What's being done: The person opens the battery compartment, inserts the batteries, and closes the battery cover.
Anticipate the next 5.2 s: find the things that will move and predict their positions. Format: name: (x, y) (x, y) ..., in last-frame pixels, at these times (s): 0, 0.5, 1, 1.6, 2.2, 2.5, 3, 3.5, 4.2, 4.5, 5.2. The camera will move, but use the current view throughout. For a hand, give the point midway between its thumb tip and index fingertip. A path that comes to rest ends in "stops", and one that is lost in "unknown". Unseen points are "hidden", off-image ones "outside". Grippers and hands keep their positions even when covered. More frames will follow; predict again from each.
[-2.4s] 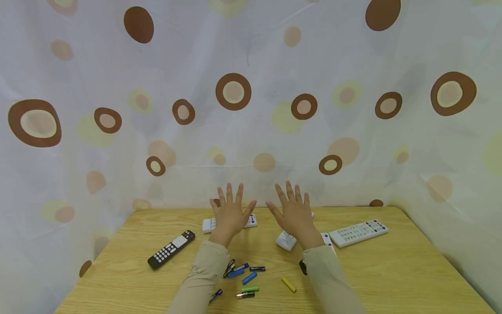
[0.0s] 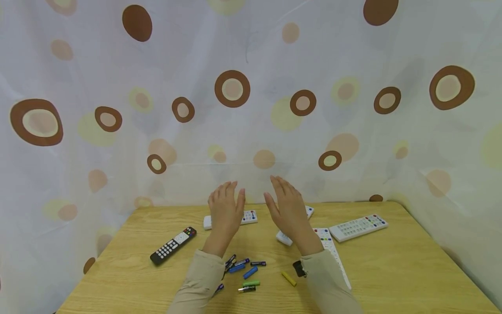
black remote control: (173, 246) (173, 246) (173, 246) (173, 246) (173, 246) (173, 246) (173, 246) (173, 246) (180, 237) (180, 238) (191, 229)
left hand: (247, 185) (241, 187) (229, 187) (214, 191) (203, 198) (194, 205) (190, 218) unknown
right hand: (273, 185) (264, 190) (255, 195) (250, 201) (244, 209) (240, 214) (238, 220) (238, 222) (238, 225) stops

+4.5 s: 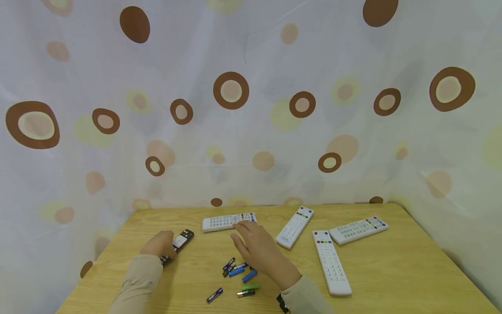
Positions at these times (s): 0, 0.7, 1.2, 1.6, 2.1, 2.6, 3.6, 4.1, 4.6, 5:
black remote control: (175, 246) (186, 237) (195, 234) (204, 234) (220, 228) (227, 223) (236, 210) (244, 209) stops
black battery cover: hidden hidden hidden hidden hidden hidden (232, 230) (243, 229) stops
left hand: (181, 247) (191, 241) (203, 242) (215, 242) (227, 234) (233, 227) (239, 212) (243, 213) stops
right hand: (237, 228) (238, 230) (238, 231) (239, 232) (244, 229) (246, 227) (249, 211) (256, 207) (254, 216) (251, 224)

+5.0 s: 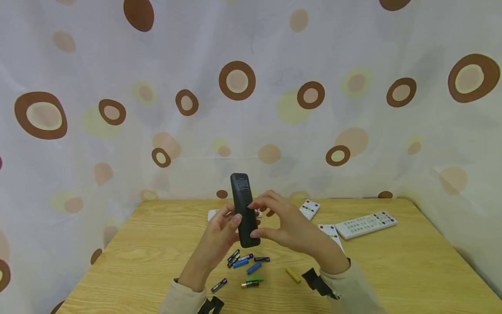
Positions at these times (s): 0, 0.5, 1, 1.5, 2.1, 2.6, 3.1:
black remote control: (246, 210) (248, 211) (244, 210) (242, 209) (238, 210) stops
black battery cover: (249, 227) (250, 227) (252, 221) (252, 219) (266, 220) (285, 234) (297, 258)
right hand: (256, 218) (259, 223) (258, 217) (259, 212) (271, 210) (289, 229) (302, 256)

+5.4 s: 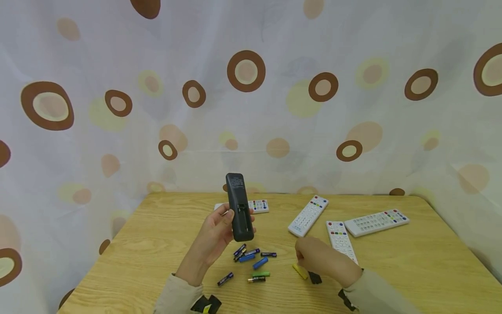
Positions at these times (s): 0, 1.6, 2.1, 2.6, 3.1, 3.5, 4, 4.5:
blue battery: (247, 258) hidden hidden (243, 257) (252, 241) (259, 227) (269, 210) (261, 209)

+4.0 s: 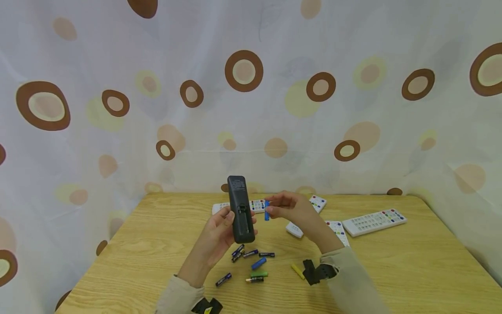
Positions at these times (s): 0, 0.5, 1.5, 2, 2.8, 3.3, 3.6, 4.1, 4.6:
black remote control: (241, 209) (246, 210) (248, 210) (247, 210) (248, 211) (247, 211) (247, 211) (248, 212) (254, 217)
blue battery: (267, 210) (259, 209) (252, 222) (255, 217) (255, 224) (251, 225) (251, 225) (250, 223) (259, 228)
left hand: (246, 205) (251, 206) (252, 207) (251, 207) (253, 208) (252, 210) (252, 208) (252, 210) (258, 215)
right hand: (272, 203) (268, 204) (258, 215) (261, 212) (257, 219) (253, 224) (255, 224) (255, 222) (266, 215)

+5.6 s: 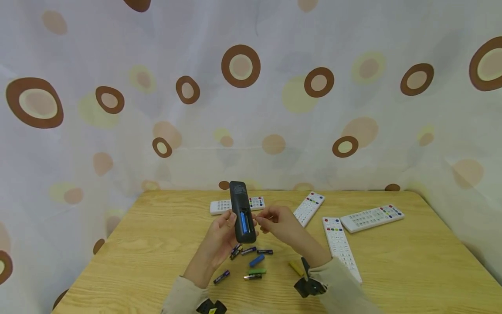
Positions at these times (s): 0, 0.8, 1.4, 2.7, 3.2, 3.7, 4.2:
blue battery: (256, 260) (253, 263) (255, 261) (267, 215) (270, 208) (263, 210) (256, 218)
right hand: (262, 219) (259, 255) (264, 252) (272, 210) (274, 200) (269, 202) (262, 210)

